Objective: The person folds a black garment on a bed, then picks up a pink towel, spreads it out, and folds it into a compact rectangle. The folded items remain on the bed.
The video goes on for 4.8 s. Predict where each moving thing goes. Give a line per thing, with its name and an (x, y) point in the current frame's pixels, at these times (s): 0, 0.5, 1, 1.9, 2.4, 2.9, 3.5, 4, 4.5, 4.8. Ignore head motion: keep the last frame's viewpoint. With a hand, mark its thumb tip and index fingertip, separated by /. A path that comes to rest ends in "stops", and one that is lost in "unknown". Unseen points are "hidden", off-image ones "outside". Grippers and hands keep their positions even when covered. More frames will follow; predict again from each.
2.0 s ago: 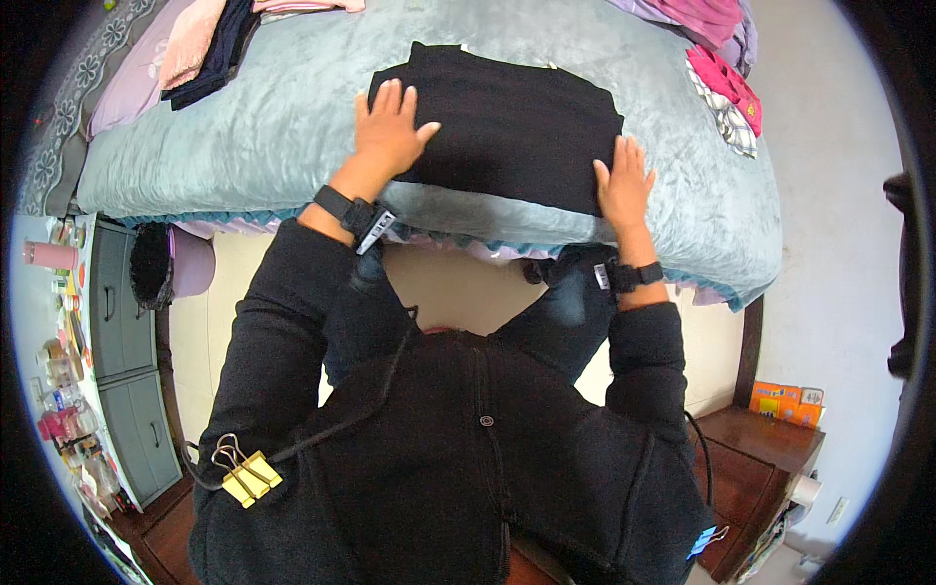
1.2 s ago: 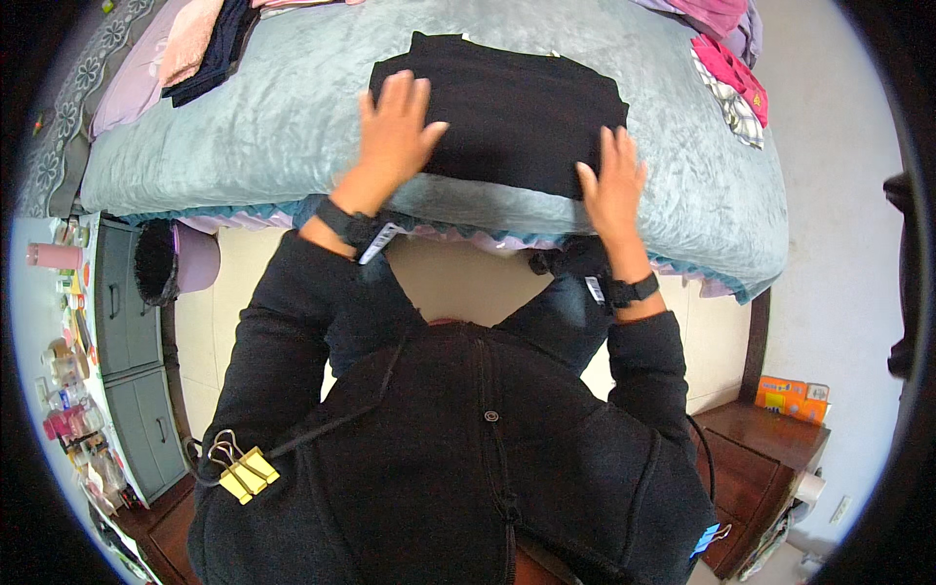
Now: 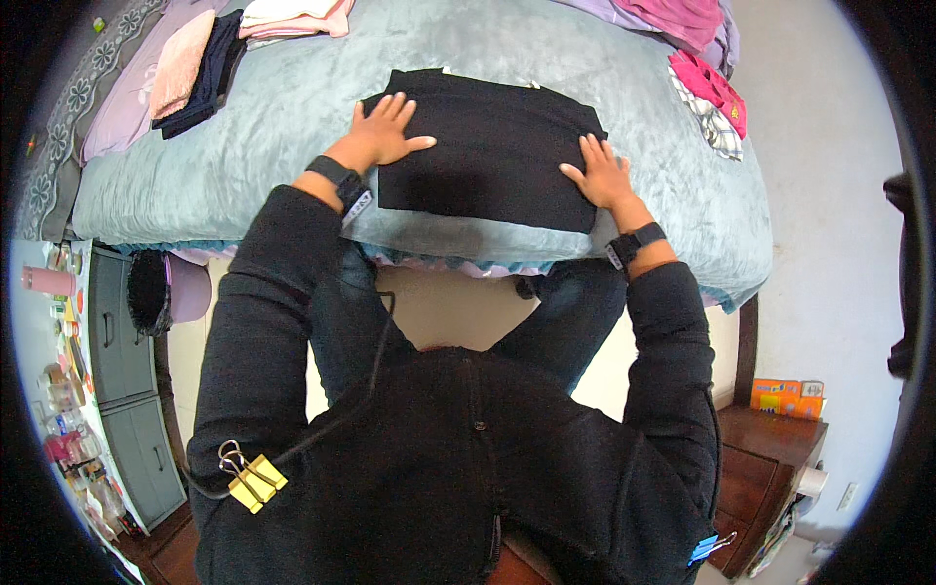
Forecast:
left hand: (432, 141)/(409, 101) (474, 148)/(467, 110) (480, 131)/(484, 95) (486, 155)/(490, 119) (416, 149)/(393, 115) (433, 202)/(432, 161) (472, 236)/(484, 187) (434, 195)/(434, 149) (438, 179)/(426, 134) (431, 165)/(417, 120)
right hand: (561, 167)/(584, 137) (513, 145)/(520, 116) (492, 127)/(491, 96) (501, 164)/(510, 119) (553, 179)/(582, 150) (521, 224)/(536, 186) (490, 241)/(499, 196) (542, 210)/(563, 175) (547, 187)/(566, 157) (555, 177)/(574, 145)

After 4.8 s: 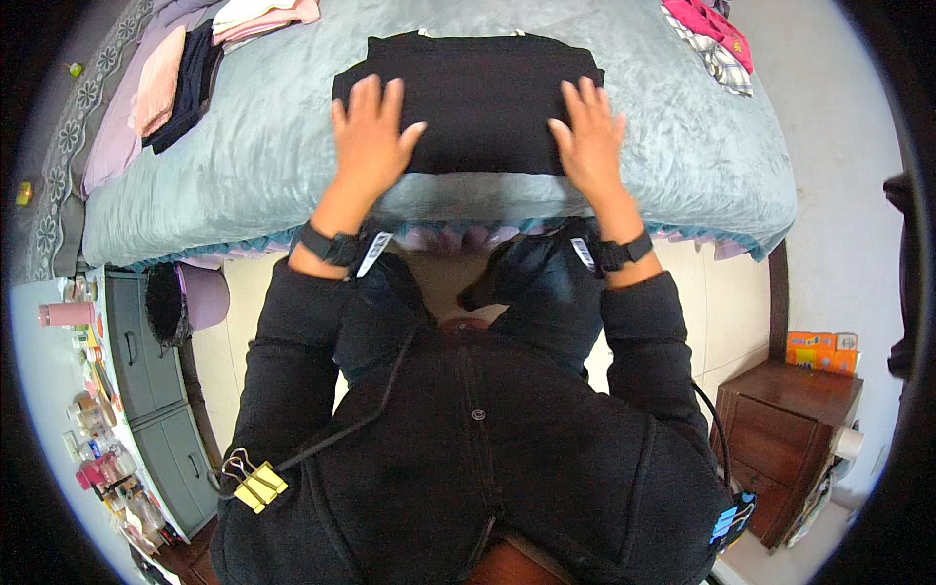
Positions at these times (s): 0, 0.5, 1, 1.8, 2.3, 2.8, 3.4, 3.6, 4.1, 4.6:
left hand: (418, 128)/(397, 85) (427, 109)/(403, 77) (479, 116)/(482, 81) (442, 86)/(438, 58) (538, 223)/(574, 171) (518, 195)/(539, 136) (428, 201)/(429, 141) (456, 168)/(438, 111) (444, 147)/(453, 96) (415, 71)/(415, 42)
right hand: (552, 124)/(567, 88) (541, 108)/(555, 79) (501, 105)/(498, 77) (511, 74)/(499, 50) (557, 152)/(535, 121) (555, 86)/(555, 46) (530, 183)/(530, 134) (465, 155)/(460, 107) (548, 144)/(539, 95) (560, 77)/(552, 48)

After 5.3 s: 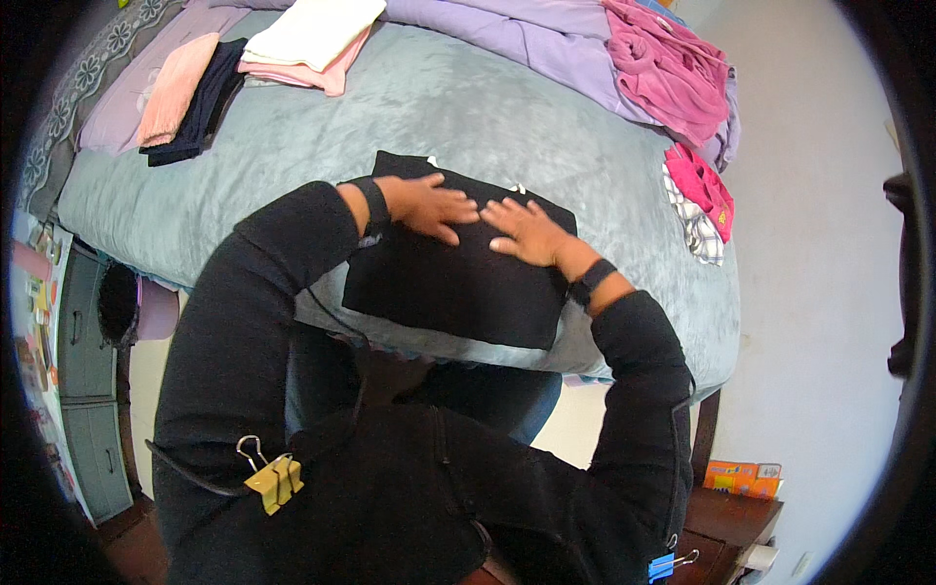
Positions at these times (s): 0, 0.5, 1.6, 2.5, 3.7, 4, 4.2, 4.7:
black garment: (462, 256) (462, 256) (482, 254) (570, 183) (474, 264) stops
left hand: (454, 246)/(474, 219) (428, 306)/(452, 264) (472, 215)/(477, 183) (495, 112)/(499, 107) (472, 274)/(481, 227) (439, 235)/(432, 188) (461, 226)/(469, 187) (441, 215)/(425, 175)
right hand: (492, 247)/(485, 214) (499, 311)/(514, 267) (449, 300)/(445, 288) (619, 213)/(612, 201) (471, 301)/(508, 265) (481, 319)/(528, 289) (494, 298)/(534, 258) (515, 294)/(545, 269)

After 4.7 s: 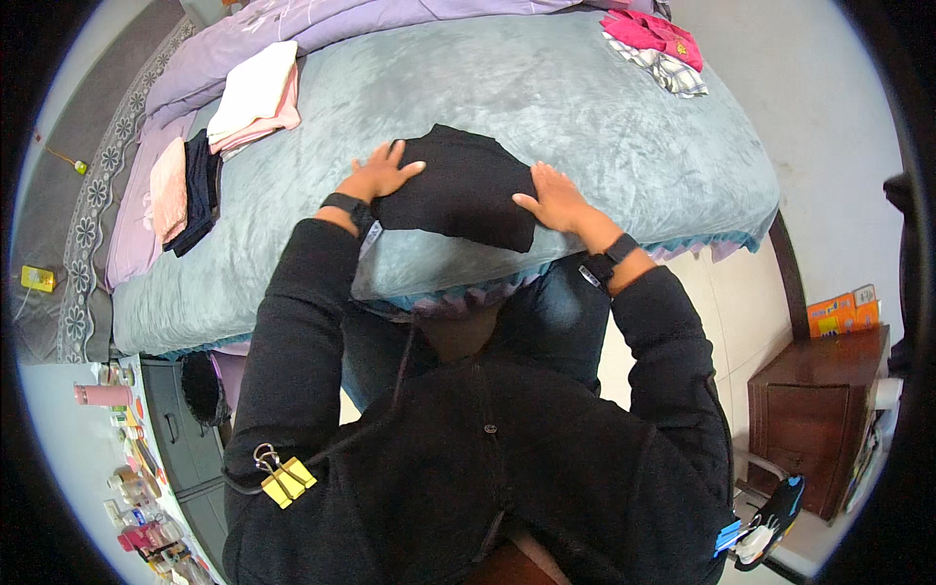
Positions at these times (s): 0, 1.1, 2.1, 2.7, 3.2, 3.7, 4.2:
black garment: (458, 184) (425, 129) (443, 202) (445, 200) (449, 202) (449, 199) (429, 204)
left hand: (422, 166)/(397, 145) (407, 124)/(409, 90) (368, 211)/(351, 190) (442, 262)/(445, 258) (371, 198)/(355, 188) (370, 203)/(353, 186) (423, 233)/(394, 191)
right hand: (514, 196)/(536, 166) (487, 125)/(479, 94) (490, 156)/(474, 134) (502, 170)/(478, 135) (526, 154)/(526, 146) (495, 132)/(507, 126) (473, 236)/(478, 181)

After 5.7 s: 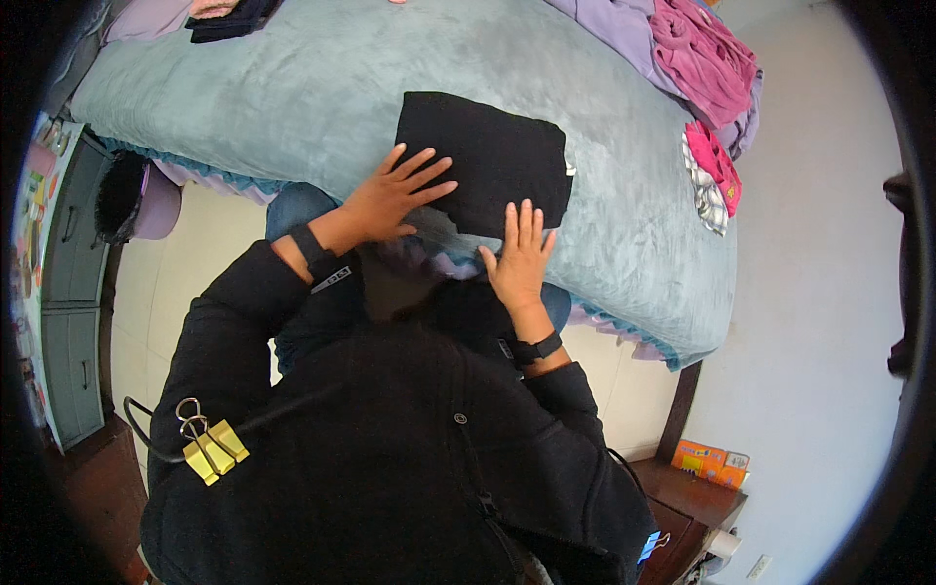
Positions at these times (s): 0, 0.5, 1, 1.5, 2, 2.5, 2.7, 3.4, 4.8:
black garment: (483, 161) (483, 161) (483, 161) (483, 161) (483, 161) (483, 161) (485, 162) (514, 176) (510, 171)
left hand: (413, 235)/(455, 185) (455, 220)/(487, 172) (395, 247)/(430, 219) (451, 231)/(484, 184) (456, 170)/(472, 141) (433, 144)/(422, 92) (433, 130)/(418, 95) (421, 180)/(446, 179) (483, 201)/(510, 168)
right hand: (485, 249)/(515, 206) (488, 219)/(518, 178) (483, 266)/(498, 230) (477, 230)/(504, 188) (531, 182)/(548, 149) (553, 163)/(578, 134) (543, 150)/(558, 107) (564, 239)/(562, 219) (556, 147)/(566, 142)

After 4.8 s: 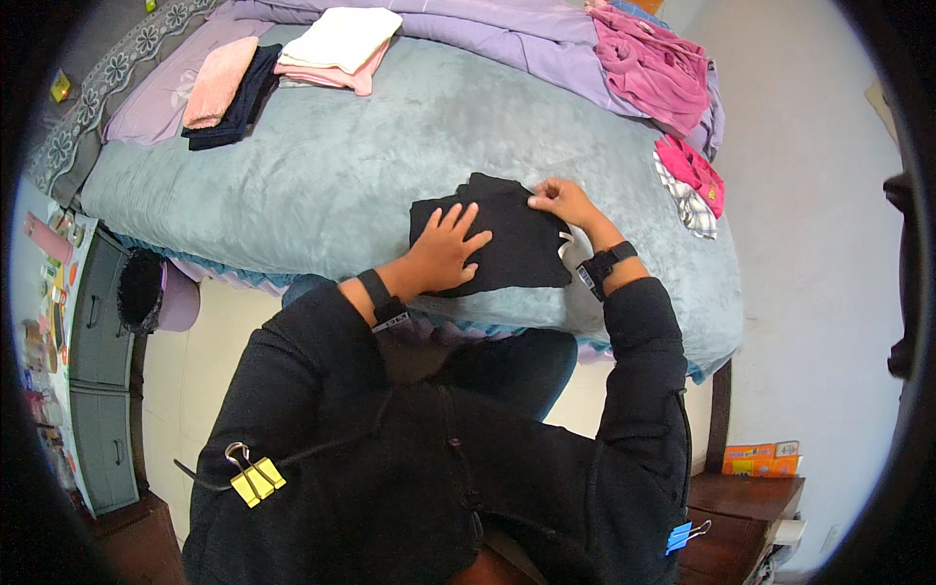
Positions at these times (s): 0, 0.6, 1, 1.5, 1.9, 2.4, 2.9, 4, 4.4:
left hand: (471, 267)/(490, 233) (476, 268)/(484, 220) (471, 250)/(454, 199) (459, 289)/(471, 239) (437, 268)/(442, 217) (416, 269)/(424, 225) (459, 274)/(478, 234) (456, 245)/(446, 197) (448, 289)/(463, 237)
right hand: (531, 202)/(540, 195) (494, 228)/(496, 192) (534, 215)/(548, 191) (485, 298)/(504, 255) (510, 292)/(542, 257) (534, 290)/(567, 263) (536, 222)/(556, 203) (543, 225)/(564, 205) (470, 296)/(493, 254)

